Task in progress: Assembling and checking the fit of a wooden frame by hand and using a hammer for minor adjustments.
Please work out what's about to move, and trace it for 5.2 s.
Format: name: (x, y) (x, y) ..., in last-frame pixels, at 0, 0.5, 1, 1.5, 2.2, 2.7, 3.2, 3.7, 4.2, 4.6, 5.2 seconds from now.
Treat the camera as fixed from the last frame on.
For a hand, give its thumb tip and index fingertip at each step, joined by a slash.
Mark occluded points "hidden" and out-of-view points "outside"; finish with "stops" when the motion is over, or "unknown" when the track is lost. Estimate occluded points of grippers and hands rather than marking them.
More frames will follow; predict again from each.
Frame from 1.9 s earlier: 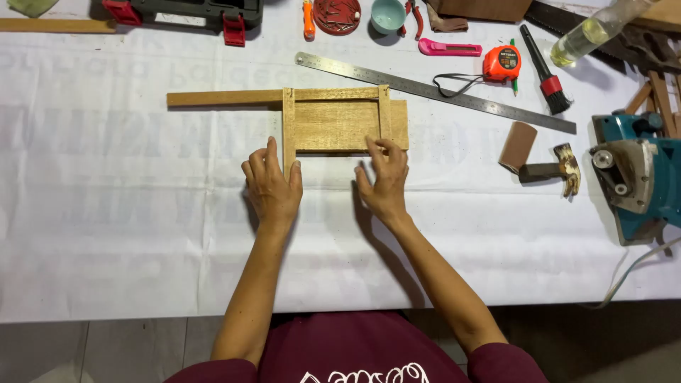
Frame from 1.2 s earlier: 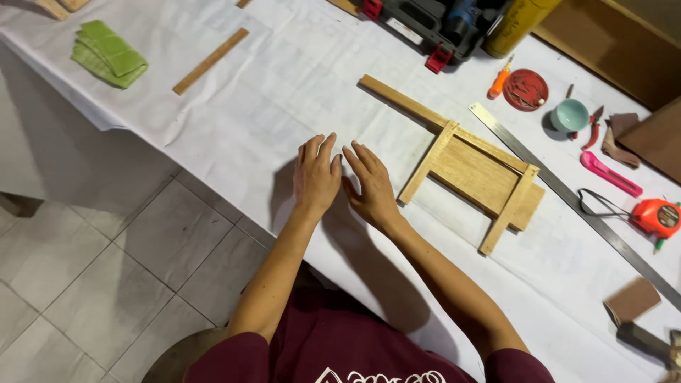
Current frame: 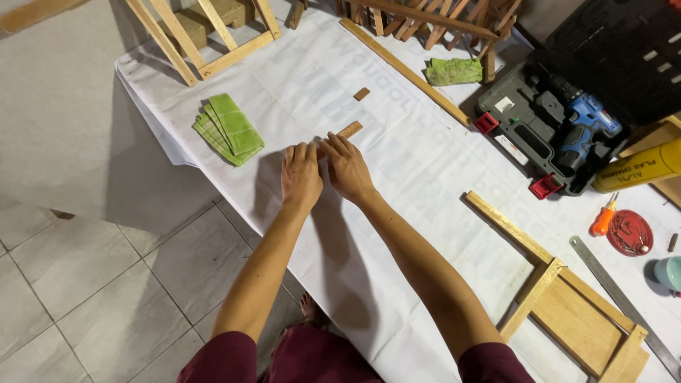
wooden frame with one long rail: (580, 285) (580, 285) (580, 285) (580, 285) (580, 285) (580, 285) (580, 285) (580, 285) (582, 289) (591, 285) (598, 280)
short flat wooden strip: (321, 149) (322, 145) (330, 150) (405, 183) (540, 304) (570, 365) (564, 375) (567, 376) (558, 368) (570, 360) (578, 351)
left hand: (314, 166)/(312, 146) (312, 164)/(312, 150) (319, 161)/(321, 155) (392, 184)/(395, 176) (522, 304)/(536, 293) (547, 362)/(560, 351) (543, 369)/(555, 360) (555, 341)/(559, 323) (535, 316)/(545, 295) (549, 310)/(556, 290) (560, 304)/(562, 284)
right hand: (331, 161)/(319, 138) (328, 152)/(318, 139) (334, 155)/(327, 143) (414, 198)/(411, 175) (551, 322)/(563, 303) outside/(590, 369) outside/(584, 380) outside outside/(646, 382) outside/(661, 379) (635, 380)/(657, 371)

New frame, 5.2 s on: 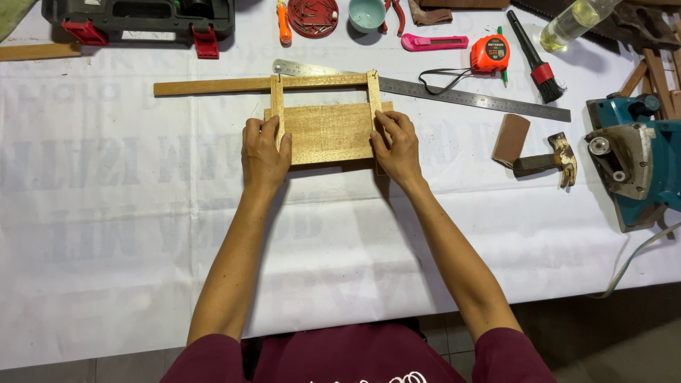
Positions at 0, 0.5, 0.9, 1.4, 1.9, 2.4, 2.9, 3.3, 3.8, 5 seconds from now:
wooden frame with one long rail: (305, 82) (306, 81) (308, 78) (307, 71) (308, 67) stops
left hand: (288, 136)/(275, 119) (298, 183)/(290, 142) (296, 183)/(291, 148) (300, 175)/(295, 151) (297, 168)/(294, 152) (296, 165)/(294, 153) (293, 165)/(293, 152) (287, 162)/(291, 153) (295, 163)/(293, 151) (292, 166)/(293, 153)
right hand: (374, 133)/(379, 113) (372, 179)/(376, 141) (376, 177)/(377, 142) (382, 167)/(381, 146) (383, 161)/(380, 145) (382, 158)/(379, 143) (382, 157)/(377, 144) (384, 155)/(377, 143) (386, 155)/(380, 141) (381, 160)/(375, 144)

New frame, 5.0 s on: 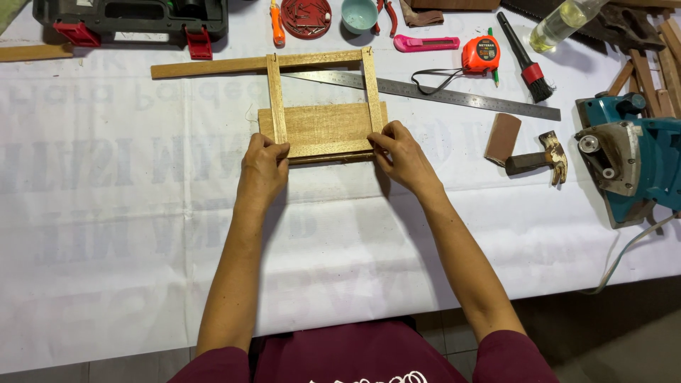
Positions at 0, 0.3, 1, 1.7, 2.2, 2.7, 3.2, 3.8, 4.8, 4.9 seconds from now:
left hand: (287, 161)/(288, 147) (287, 159)/(288, 148) (286, 157)/(288, 142) (294, 161)/(291, 141) (311, 124)/(309, 109) (305, 36)/(305, 32) outside outside (266, 7)/(274, 3) (270, 8)/(277, 5)
right hand: (375, 155)/(370, 138) (377, 157)/(369, 139) (377, 152)/(370, 137) (373, 152)/(370, 135) (346, 128)/(338, 107) (321, 45)/(309, 24) (314, 3)/outside (313, 6)/outside (314, 23)/(293, 14) (313, 19)/(296, 14)

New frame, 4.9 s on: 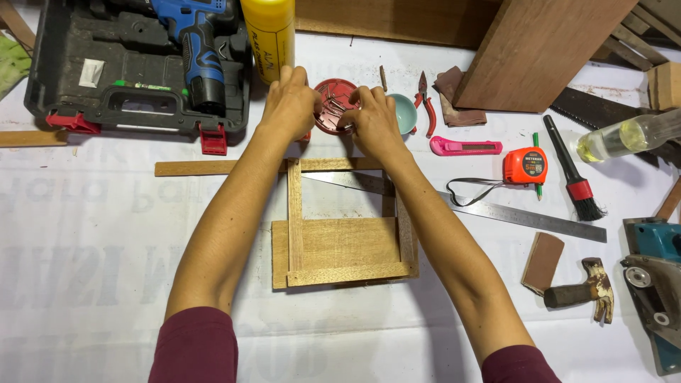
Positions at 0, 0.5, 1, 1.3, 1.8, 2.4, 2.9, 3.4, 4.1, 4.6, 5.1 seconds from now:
claw hammer with short dark handle: (585, 293) (585, 293) (585, 293) (585, 293) (585, 293) (585, 293) (585, 293) (585, 293) (585, 293) (585, 293) (604, 292)
small metal nail: hidden hidden hidden hidden hidden hidden hidden (366, 265) (460, 291) (575, 310) (620, 321)
left hand: (311, 115)/(319, 112) (313, 110)/(318, 107) (328, 115)/(317, 102) (325, 109)/(315, 92) (322, 110)/(329, 105) (337, 146)/(337, 143) (337, 212)/(333, 208) (368, 270)/(367, 264) (461, 296)/(465, 283) (577, 311)/(586, 306) (608, 316)/(628, 294)
right hand: (357, 128)/(339, 123) (358, 133)/(338, 117) (347, 136)/(336, 121) (353, 132)/(338, 115) (353, 139)/(338, 122) (347, 157)/(345, 150) (340, 219)/(340, 205) (368, 273)/(368, 259) (456, 297)/(461, 281) (572, 314)/(575, 305) (620, 324)/(621, 319)

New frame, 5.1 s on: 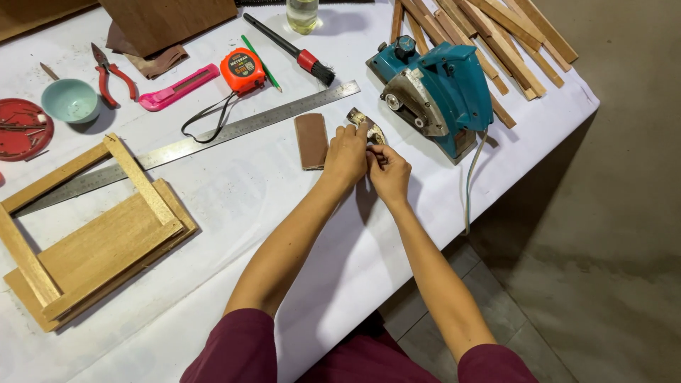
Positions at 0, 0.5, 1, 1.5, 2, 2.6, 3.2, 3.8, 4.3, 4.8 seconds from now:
claw hammer with short dark handle: (364, 134) (334, 128) (220, 156) (93, 234) (5, 292) (29, 295) (46, 284) (41, 286) (45, 284) (48, 283)
small metal nail: (369, 150) (340, 141) (225, 181) (92, 255) (27, 293) (43, 288) (54, 283) (48, 285) (52, 283) (45, 288)
left hand: (363, 152)/(363, 125) (341, 143)/(329, 111) (222, 179)/(185, 149) (92, 254)/(54, 245) outside (38, 308)/outside (60, 302)/(2, 305) stops
right hand: (369, 152)/(370, 148) (344, 143)/(345, 139) (231, 183)/(231, 178) (100, 258)/(98, 252) (33, 295)/(30, 289) (53, 287)/(49, 283) (63, 282)/(57, 279) (58, 285)/(53, 281) (61, 284)/(56, 280) (55, 288)/(49, 285)

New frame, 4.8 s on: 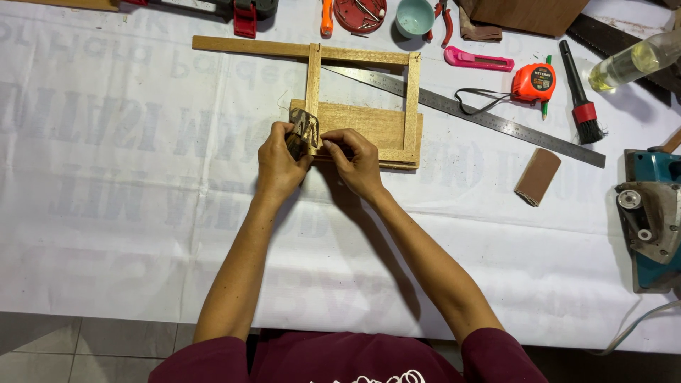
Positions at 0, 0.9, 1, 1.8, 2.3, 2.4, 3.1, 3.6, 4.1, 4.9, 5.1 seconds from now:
claw hammer with short dark handle: (300, 134) (295, 132) (295, 132) (298, 133) (299, 133) (300, 133) (294, 158) (303, 159) (305, 155) stops
small metal nail: (321, 139) (312, 144) (311, 144) (310, 148) (311, 148) (310, 150) (311, 157) stops
left hand: (311, 155)/(291, 130) (305, 150)/(288, 131) (304, 150)/(288, 131) (306, 151)/(292, 132) (307, 152)/(292, 132) (308, 151)/(292, 133) (307, 172)/(298, 156) (310, 175)/(295, 166) (315, 170)/(297, 161) stops
right hand: (326, 145)/(324, 140) (316, 148)/(316, 142) (315, 150)/(315, 142) (313, 153)/(317, 146) (313, 152)/(317, 147) (314, 153)/(317, 149) (313, 159)/(315, 155) stops

